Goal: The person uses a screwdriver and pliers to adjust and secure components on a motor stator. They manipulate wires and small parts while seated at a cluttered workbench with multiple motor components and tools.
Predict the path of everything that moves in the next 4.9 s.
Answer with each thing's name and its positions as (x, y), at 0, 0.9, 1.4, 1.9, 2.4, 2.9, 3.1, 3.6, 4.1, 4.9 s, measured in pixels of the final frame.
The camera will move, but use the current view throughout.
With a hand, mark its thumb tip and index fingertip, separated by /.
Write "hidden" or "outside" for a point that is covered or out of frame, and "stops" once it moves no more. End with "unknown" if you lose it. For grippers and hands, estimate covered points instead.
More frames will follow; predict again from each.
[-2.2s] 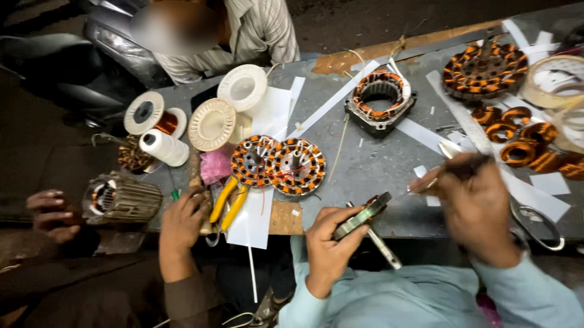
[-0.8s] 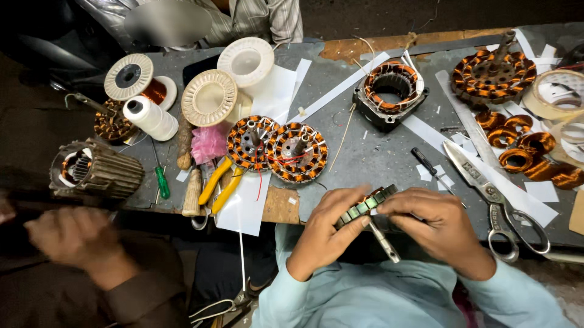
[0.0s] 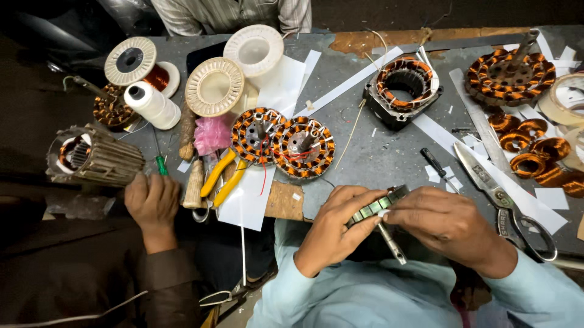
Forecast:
round green-edged motor stator with metal shaft: (378, 206) (379, 207) (377, 204) (376, 220) (369, 205) (372, 202) (371, 202) (371, 203) (373, 205) (369, 200)
black-handled screwdriver: (442, 173) (442, 173) (442, 173) (442, 173) (431, 171) (436, 258) (413, 254) (404, 255) (405, 251) (443, 196)
left hand: (377, 220)/(381, 191) (376, 223)/(384, 192) (377, 218)/(371, 196) (375, 243)/(374, 220) (367, 219)/(361, 198) (372, 212)/(363, 193) (370, 213)/(363, 195) (370, 212)/(364, 192) (370, 211)/(366, 192) (366, 215)/(361, 192)
right hand: (394, 222)/(389, 214) (404, 233)/(386, 216) (390, 210)/(383, 192) (394, 240)/(389, 218) (425, 175)/(437, 166) (435, 261)/(446, 262) (404, 255)/(415, 263) (386, 250)/(394, 253) (397, 240)/(399, 245) (442, 200)/(453, 188)

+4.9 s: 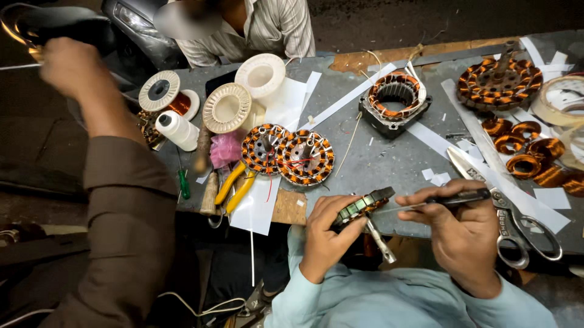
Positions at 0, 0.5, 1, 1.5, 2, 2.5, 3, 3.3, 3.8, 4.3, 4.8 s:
black-handled screwdriver: (436, 201) (410, 212) (424, 191) (456, 168) (442, 182) stops
small white insulation paper piece: hidden hidden hidden hidden hidden (412, 228) (375, 210) (376, 214) (374, 213) (374, 213) hidden
left hand: (362, 221)/(355, 198) (367, 216)/(361, 194) (367, 214)/(363, 197) (359, 215)/(354, 198) (362, 219)/(356, 199) (364, 219)/(357, 199) (368, 221)/(361, 199) (368, 222)/(366, 193) stops
right hand: (431, 205)/(442, 193) (389, 212)/(406, 198) (419, 192)/(432, 182) (444, 179)/(452, 162) (427, 243)/(431, 220) (420, 233)/(414, 227) (394, 217)/(385, 206) (395, 220)/(387, 210) (386, 222)/(380, 213) (387, 220)/(379, 213) (388, 224)/(374, 213)

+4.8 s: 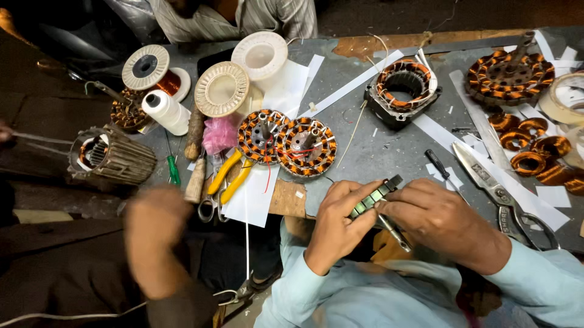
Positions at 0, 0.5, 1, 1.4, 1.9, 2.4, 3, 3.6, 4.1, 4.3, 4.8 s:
round green-edged motor stator with metal shaft: (375, 197) (377, 203) (375, 213) (379, 222) (371, 198) (371, 197) (373, 198) (375, 195) (366, 197) (370, 198) (372, 199)
black-handled screwdriver: (445, 176) (445, 176) (445, 176) (445, 176) (448, 170) (422, 251) (405, 259) (403, 254) (481, 216) (460, 208) (417, 214)
left hand: (372, 211)/(379, 182) (375, 218)/(369, 187) (372, 223)/(367, 201) (375, 245)/(377, 224) (370, 211)/(365, 192) (369, 207)/(364, 191) (370, 208)/(366, 189) (370, 210)/(366, 188) (360, 211)/(356, 192) (365, 213)/(360, 189) (372, 213)/(368, 189)
right hand: (397, 218)/(383, 206) (402, 209)/(396, 188) (387, 219)/(382, 202) (393, 241)/(392, 220) (442, 176)/(457, 168) (407, 246)/(418, 252) (391, 248)/(387, 255) (387, 249)/(382, 245) (481, 219)/(489, 195) (454, 213)/(474, 193) (388, 212)/(406, 196)

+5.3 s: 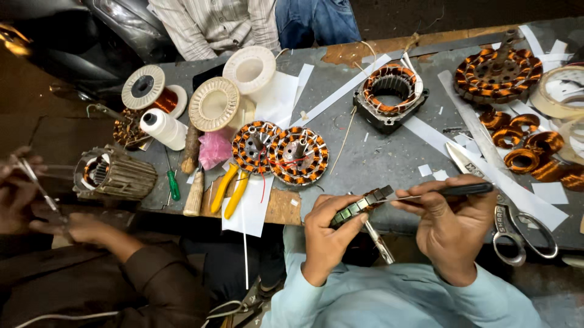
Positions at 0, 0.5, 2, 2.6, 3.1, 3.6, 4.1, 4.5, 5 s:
round green-edged motor stator with metal shaft: (361, 206) (363, 205) (363, 202) (363, 203) (366, 200) (366, 201) (363, 204) (361, 208) (363, 221)
black-handled screwdriver: (443, 192) (398, 251) (445, 180) stops
small white insulation paper piece: hidden hidden (388, 214) (372, 207) (373, 206) (371, 206) hidden hidden hidden
left hand: (364, 218)/(358, 199) (365, 216)/(359, 198) (365, 216)/(356, 193) (366, 216)/(358, 181) (368, 214)/(367, 188) (368, 214)/(366, 185) (364, 220)/(366, 189) (361, 223)/(355, 199) (367, 243)/(359, 217)
right hand: (431, 196)/(454, 181) (387, 246)/(391, 239) (406, 219)/(397, 210) (392, 214)/(384, 203) (387, 218)/(379, 207) (390, 228)/(375, 209) (386, 223)/(372, 212) (377, 214)/(367, 191) (382, 237)/(375, 213)

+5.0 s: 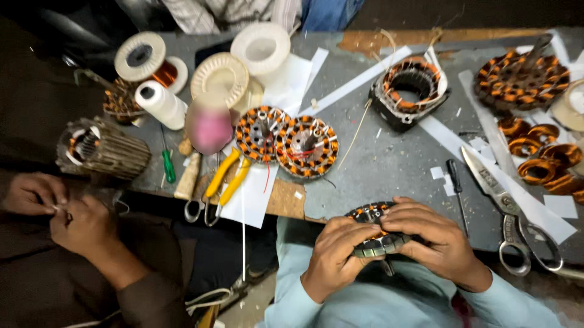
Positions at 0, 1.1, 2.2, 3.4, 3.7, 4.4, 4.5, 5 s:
round green-edged motor stator with metal shaft: (376, 231) (372, 207) (372, 208) (372, 212) (369, 213) (369, 213) (369, 212) (369, 207)
black-handled screwdriver: (458, 192) (449, 263) (403, 257) (427, 208) (396, 204) (440, 198) (425, 201) (478, 171)
left hand: (380, 255)/(374, 228) (369, 218)/(364, 198) (369, 219)/(364, 198) (375, 227)/(366, 201) (373, 228)/(367, 202) (371, 224)/(366, 203) (373, 223)/(368, 202) (366, 215)/(363, 197)
right hand: (395, 249)/(389, 224) (435, 261)/(447, 252) (388, 256)/(393, 258) (421, 214)/(441, 193) (395, 215)/(402, 192) (433, 200)/(449, 184) (422, 207)/(434, 193) (470, 187)/(481, 165)

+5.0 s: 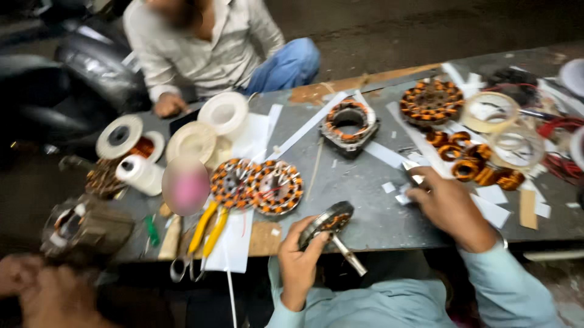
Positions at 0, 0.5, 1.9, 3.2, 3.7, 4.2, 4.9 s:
black-handled screwdriver: (413, 179) (413, 188) (413, 188) (413, 188) (412, 178) (410, 235) (359, 275)
small white insulation paper piece: hidden (392, 247) (339, 230) hidden hidden hidden hidden
left hand: (325, 233)/(320, 217) (333, 240)/(325, 220) (335, 243)/(334, 216) (333, 238)/(326, 222) (327, 234)/(317, 223) (328, 229)/(317, 220) (323, 237)/(313, 223)
right hand: (410, 194)/(413, 174) (396, 260)/(398, 250) (353, 239)/(343, 231) (363, 222)/(356, 199) (403, 187)/(415, 170) (405, 236)/(413, 226) (346, 279)/(346, 279)

